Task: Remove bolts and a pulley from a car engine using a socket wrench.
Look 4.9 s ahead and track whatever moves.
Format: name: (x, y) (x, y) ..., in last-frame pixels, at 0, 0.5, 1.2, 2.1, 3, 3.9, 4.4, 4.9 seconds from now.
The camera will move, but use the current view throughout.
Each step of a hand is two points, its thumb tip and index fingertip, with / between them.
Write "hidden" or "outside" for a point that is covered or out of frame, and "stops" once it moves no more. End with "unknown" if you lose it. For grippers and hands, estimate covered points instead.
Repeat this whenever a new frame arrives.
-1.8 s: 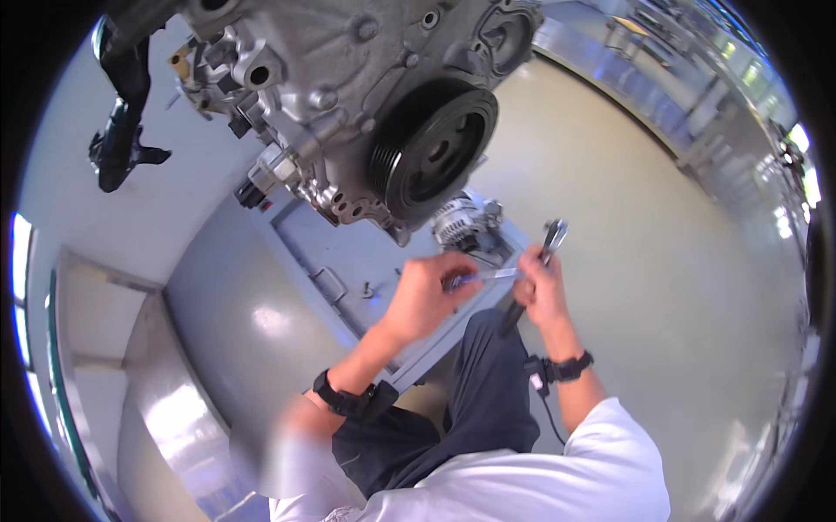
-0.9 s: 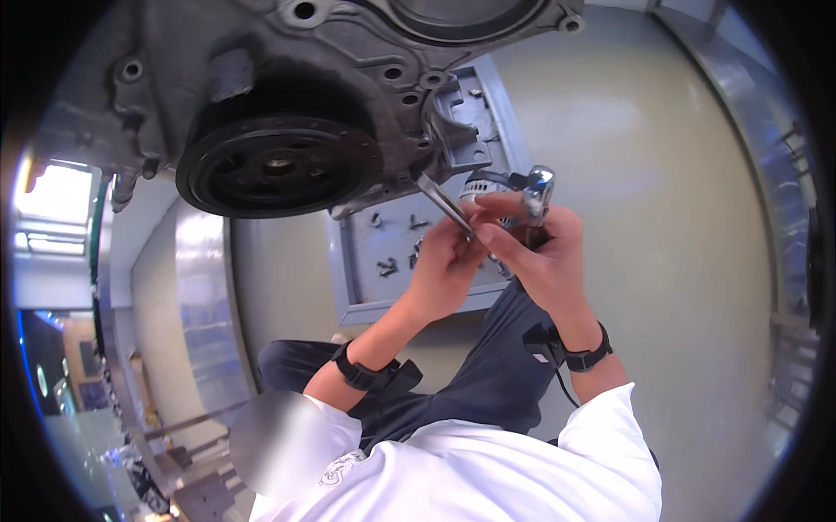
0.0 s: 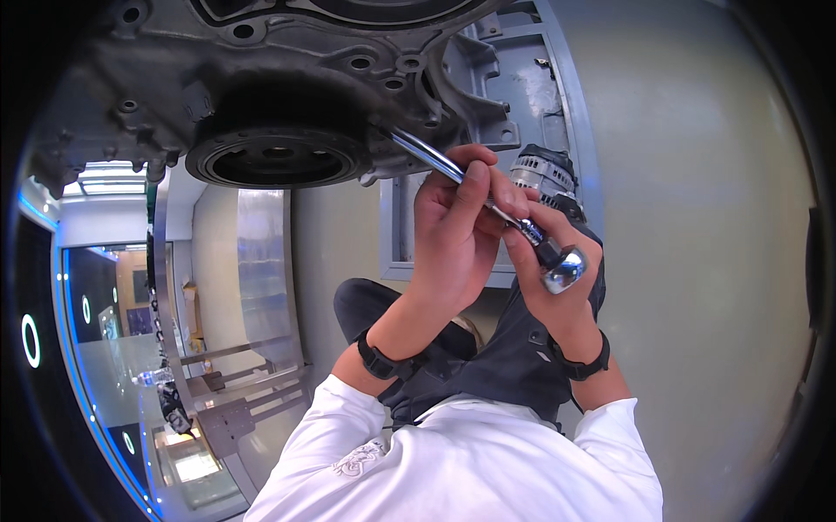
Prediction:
ratchet wrench with black handle: (550, 254) (574, 169) (545, 254) (521, 219) (467, 205) (515, 268) (462, 100) (475, 58)
chrome socket extension bar: (468, 183) (467, 133) (470, 174) (478, 171) (437, 180) (314, 228) (331, 145) (329, 142)
left hand: (474, 159)/(499, 147) (463, 100)/(480, 143) (448, 121)/(462, 165) (444, 170)/(474, 177) (409, 169)/(433, 175) (342, 208)/(326, 201) (362, 138)/(349, 122) (360, 138)/(350, 117)
right hand: (506, 228)/(522, 200) (537, 140)/(539, 148) (505, 205)/(513, 182) (493, 195)/(497, 167) (442, 186)/(436, 173) (475, 223)/(495, 198) (416, 85)/(434, 2) (426, 72)/(437, 7)

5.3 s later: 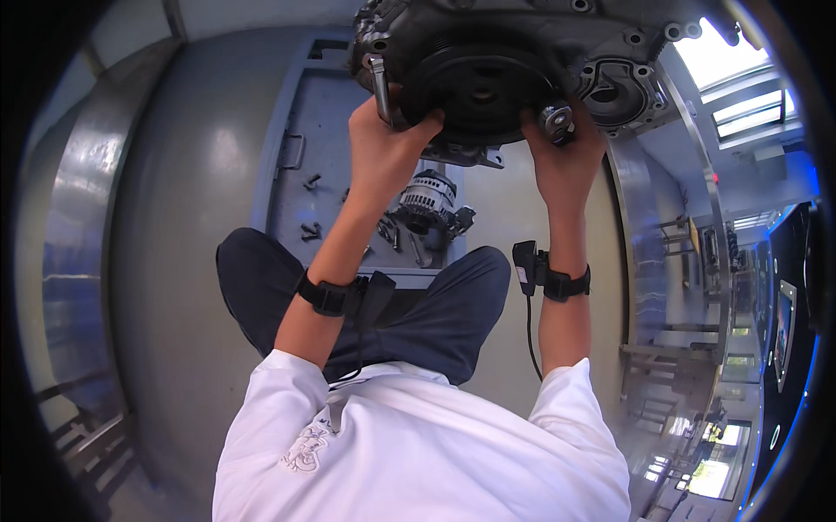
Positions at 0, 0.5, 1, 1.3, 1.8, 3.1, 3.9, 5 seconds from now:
ratchet wrench with black handle: (558, 127) (575, 153) (586, 256) (529, 256) (464, 247) hidden (344, 175) hidden
chrome socket extension bar: (381, 97) (379, 140) (389, 116) (395, 109) (387, 128) (413, 138) (391, 143) (479, 206)
left hand: (441, 112)/(432, 97) (414, 144)/(402, 132) (385, 123)/(388, 119) (390, 114)/(387, 110) (391, 121)/(384, 128) (400, 144)/(394, 138) (381, 147)/(384, 149) (368, 146)/(428, 111)
right hand: (529, 110)/(556, 85) (544, 119)/(569, 99) (576, 210)/(586, 205) (503, 233)/(514, 229) (444, 239)/(449, 235) (381, 177)/(384, 164) (367, 164)/(386, 157) (370, 212)/(378, 205)

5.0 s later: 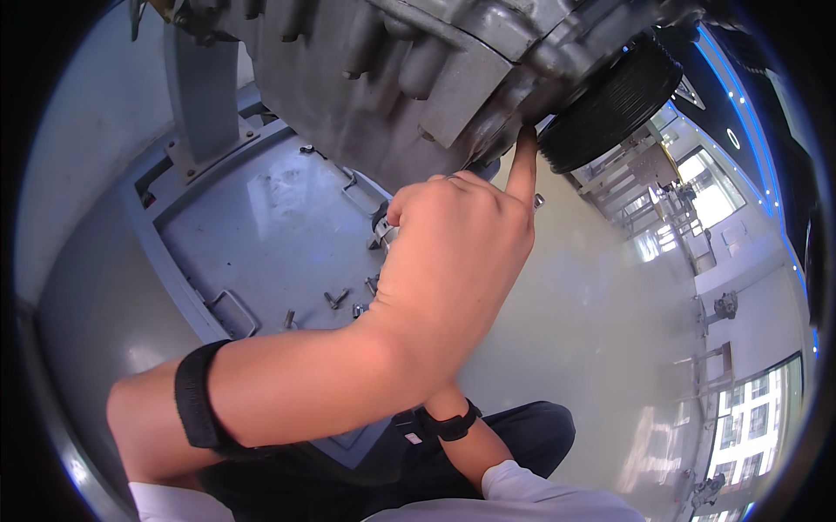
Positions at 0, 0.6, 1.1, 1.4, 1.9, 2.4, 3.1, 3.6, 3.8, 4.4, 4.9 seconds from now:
ratchet wrench with black handle: hidden hidden (461, 315) (452, 287) (441, 272) (428, 281) (509, 333) (508, 323) (510, 354) (437, 341) (475, 346)
chrome socket extension bar: (529, 205) (528, 214) (527, 210) (471, 209) (468, 197) (475, 185) (475, 183) (447, 188) (435, 187) (434, 187) (456, 191)
left hand: (451, 237)/(504, 149) (419, 252)/(514, 129) (458, 249)/(488, 178) (479, 226)/(461, 225) (485, 200)/(471, 205) (480, 189)/(460, 201) (494, 186)/(457, 196) (492, 170)/(452, 203) (484, 169)/(448, 200) (491, 168)/(450, 200) (506, 152)/(475, 196)
right hand: (427, 296)/(424, 282) (437, 296)/(441, 279) (462, 281)/(458, 261) (446, 257)/(444, 235) (446, 229)/(446, 208) (439, 222)/(440, 197) (581, 304)/(553, 329) (628, 360)/(576, 371) (615, 416)/(568, 417) (566, 420)/(513, 414) (574, 419)/(521, 406)

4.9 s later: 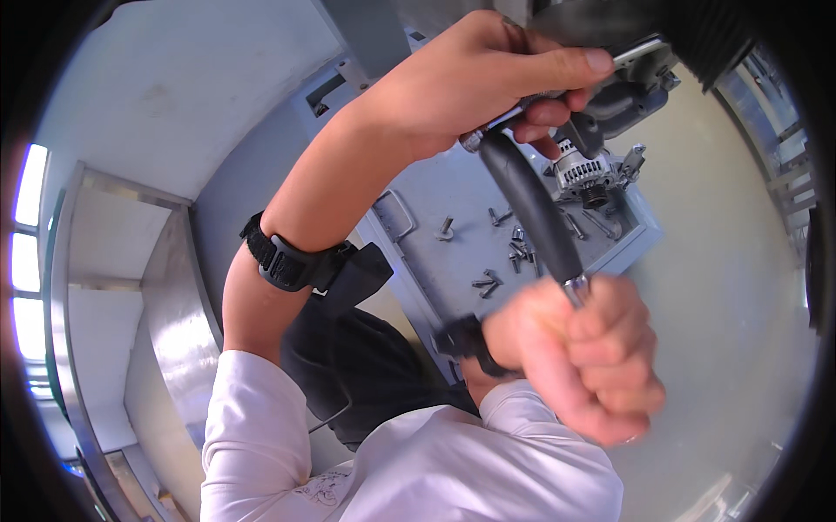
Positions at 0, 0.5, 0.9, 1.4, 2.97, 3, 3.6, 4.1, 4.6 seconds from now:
ratchet wrench with black handle: (575, 287) (581, 289) (598, 324) (571, 282) (573, 281) (578, 298) (572, 310) (574, 318) (593, 287)
chrome socket extension bar: (562, 91) (551, 88) (539, 86) (546, 88) (560, 87) (560, 85) (546, 84) (568, 96) (599, 94)
left hand: (614, 47)/(589, 101) (600, 48)/(576, 97) (596, 51)/(574, 96) (605, 47)/(583, 99) (609, 56)/(574, 100) (606, 58)/(570, 102) (599, 60)/(563, 105) (607, 69)/(577, 108) (630, 98)/(592, 140)
right hand: (639, 433)/(597, 383) (666, 408)/(602, 352) (656, 437)/(601, 379) (643, 391)/(583, 327) (651, 369)/(584, 320) (650, 387)/(585, 334) (634, 392)/(569, 335) (640, 404)/(574, 342) (645, 260)/(596, 270)

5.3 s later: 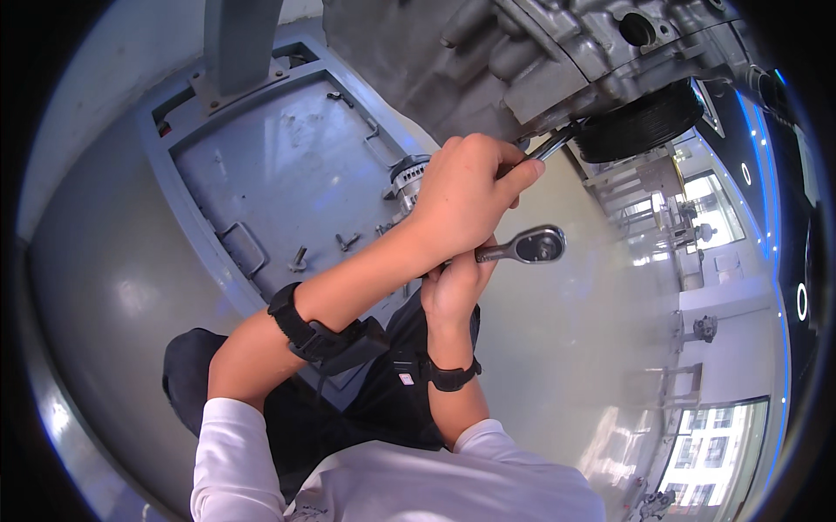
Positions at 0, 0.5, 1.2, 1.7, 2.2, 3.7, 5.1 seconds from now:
ratchet wrench with black handle: (481, 254) (478, 247) (468, 258) (473, 251) (471, 304) (575, 316) (519, 410)
chrome socket extension bar: (516, 164) (506, 181) (508, 188) (508, 179) (507, 172) (522, 176) (508, 149)
left hand: (539, 165)/(508, 189) (498, 183)/(492, 183) (506, 194)/(500, 199) (513, 190)/(488, 205) (497, 185)/(473, 189) (526, 175)/(496, 211) (529, 130)/(495, 167)
right hand: (471, 214)/(456, 214) (477, 207)/(460, 212) (493, 217)/(467, 203) (486, 204)/(466, 202) (475, 274)/(449, 279) (623, 312)/(576, 319) (566, 433)/(506, 427)

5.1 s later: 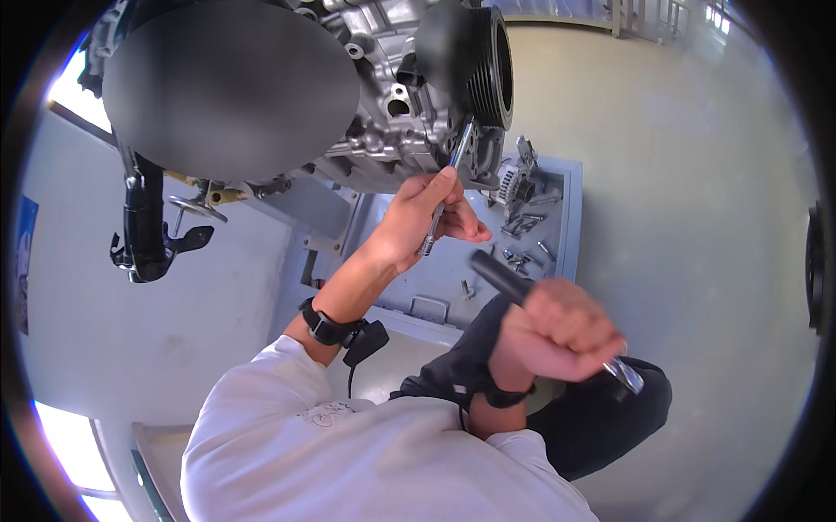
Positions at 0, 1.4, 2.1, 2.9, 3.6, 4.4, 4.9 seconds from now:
ratchet wrench with black handle: (559, 320) (452, 264) (561, 316) (533, 303) (547, 313) (535, 315) (546, 303)
left hand: (446, 162)/(451, 200) (446, 163)/(449, 201) (438, 179)/(433, 217) (434, 177)/(430, 221) (436, 184)/(433, 230) (434, 170)/(427, 221) (435, 167)/(428, 219)
right hand: (611, 322)/(564, 335) (422, 235)/(429, 231) (648, 328)/(585, 341) (611, 320)/(549, 328) (605, 330)/(552, 331) (607, 336)/(544, 340) (622, 336)/(560, 339)

